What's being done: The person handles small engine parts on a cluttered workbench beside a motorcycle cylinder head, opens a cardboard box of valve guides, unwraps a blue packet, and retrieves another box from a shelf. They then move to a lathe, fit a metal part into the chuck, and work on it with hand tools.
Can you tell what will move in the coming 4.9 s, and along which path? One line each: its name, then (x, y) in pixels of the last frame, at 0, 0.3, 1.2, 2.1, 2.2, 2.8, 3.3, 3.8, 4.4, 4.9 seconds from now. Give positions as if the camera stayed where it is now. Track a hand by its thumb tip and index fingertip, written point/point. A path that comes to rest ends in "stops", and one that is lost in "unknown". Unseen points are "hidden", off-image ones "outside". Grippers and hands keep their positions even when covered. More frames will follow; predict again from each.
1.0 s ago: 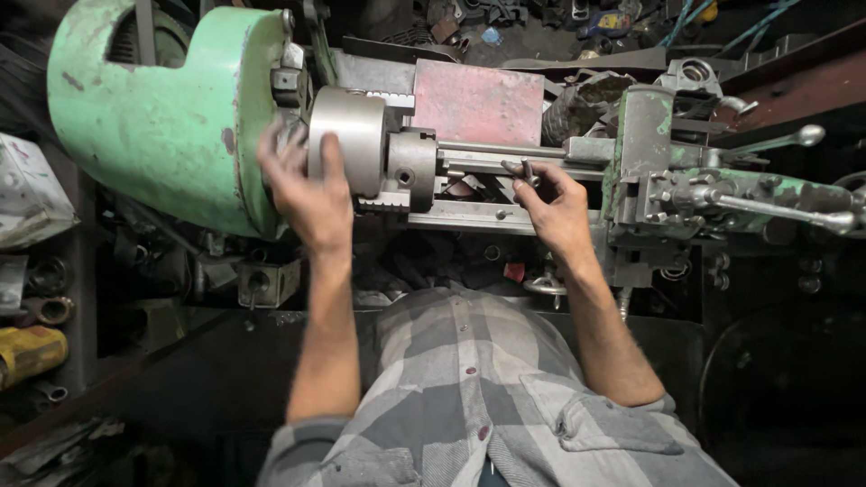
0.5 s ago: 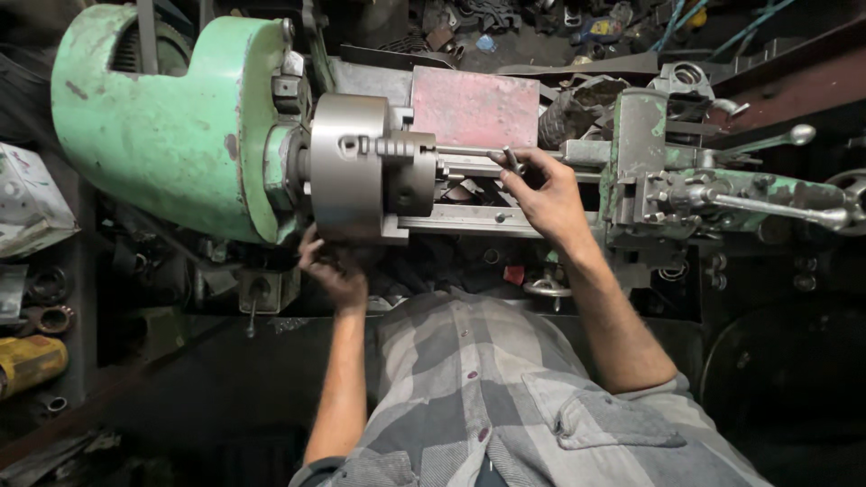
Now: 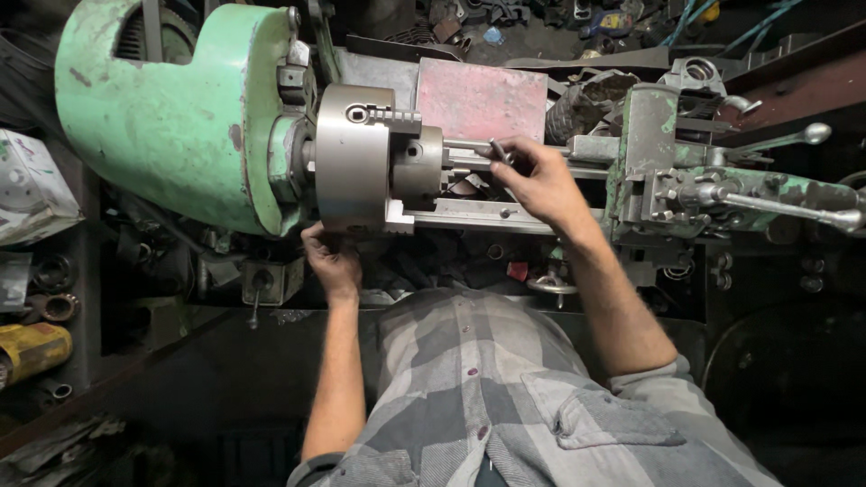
small T-handle chuck key: (502, 153) (506, 138) (477, 173) (536, 157) (536, 159) (537, 161) (517, 155) (493, 154) (498, 151) (516, 163)
left hand: (345, 229)/(328, 220) (320, 248)/(305, 239) (290, 293)/(240, 268) (310, 249)/(301, 241) (310, 241)/(303, 235) (341, 154)/(305, 121) (355, 222)/(341, 221) (343, 230)/(324, 214) (305, 260)/(272, 254) (293, 282)/(246, 268)
right hand: (493, 167)/(490, 151) (498, 148)/(498, 131) (481, 183)/(481, 164) (530, 170)/(530, 154) (530, 171)/(529, 156) (529, 173)/(530, 159) (508, 171)/(506, 153) (491, 169)/(488, 149) (490, 168)/(489, 145) (509, 175)/(511, 156)

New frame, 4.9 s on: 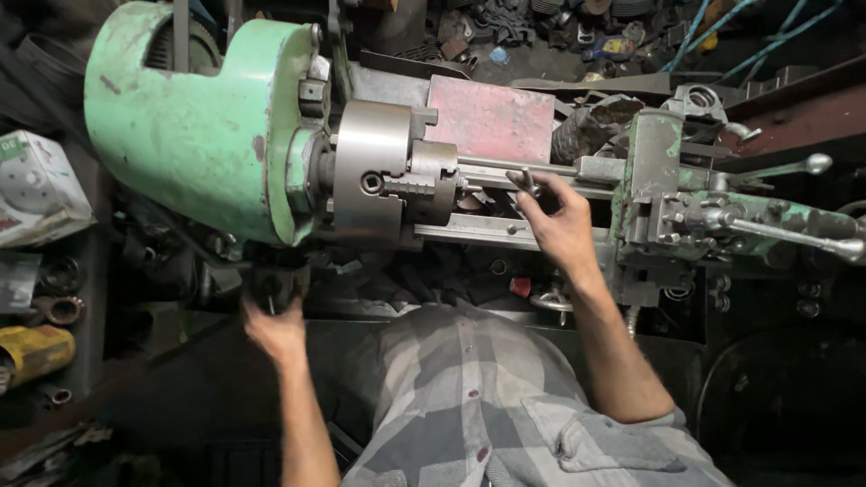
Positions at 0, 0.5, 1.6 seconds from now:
small T-handle chuck key: (526, 184) (531, 218) (450, 354)
left hand: (298, 292)/(252, 277) (300, 296)/(244, 275) (435, 391)/(438, 370)
right hand: (519, 195)/(521, 177) (524, 227)/(530, 211) (450, 356)/(448, 333)

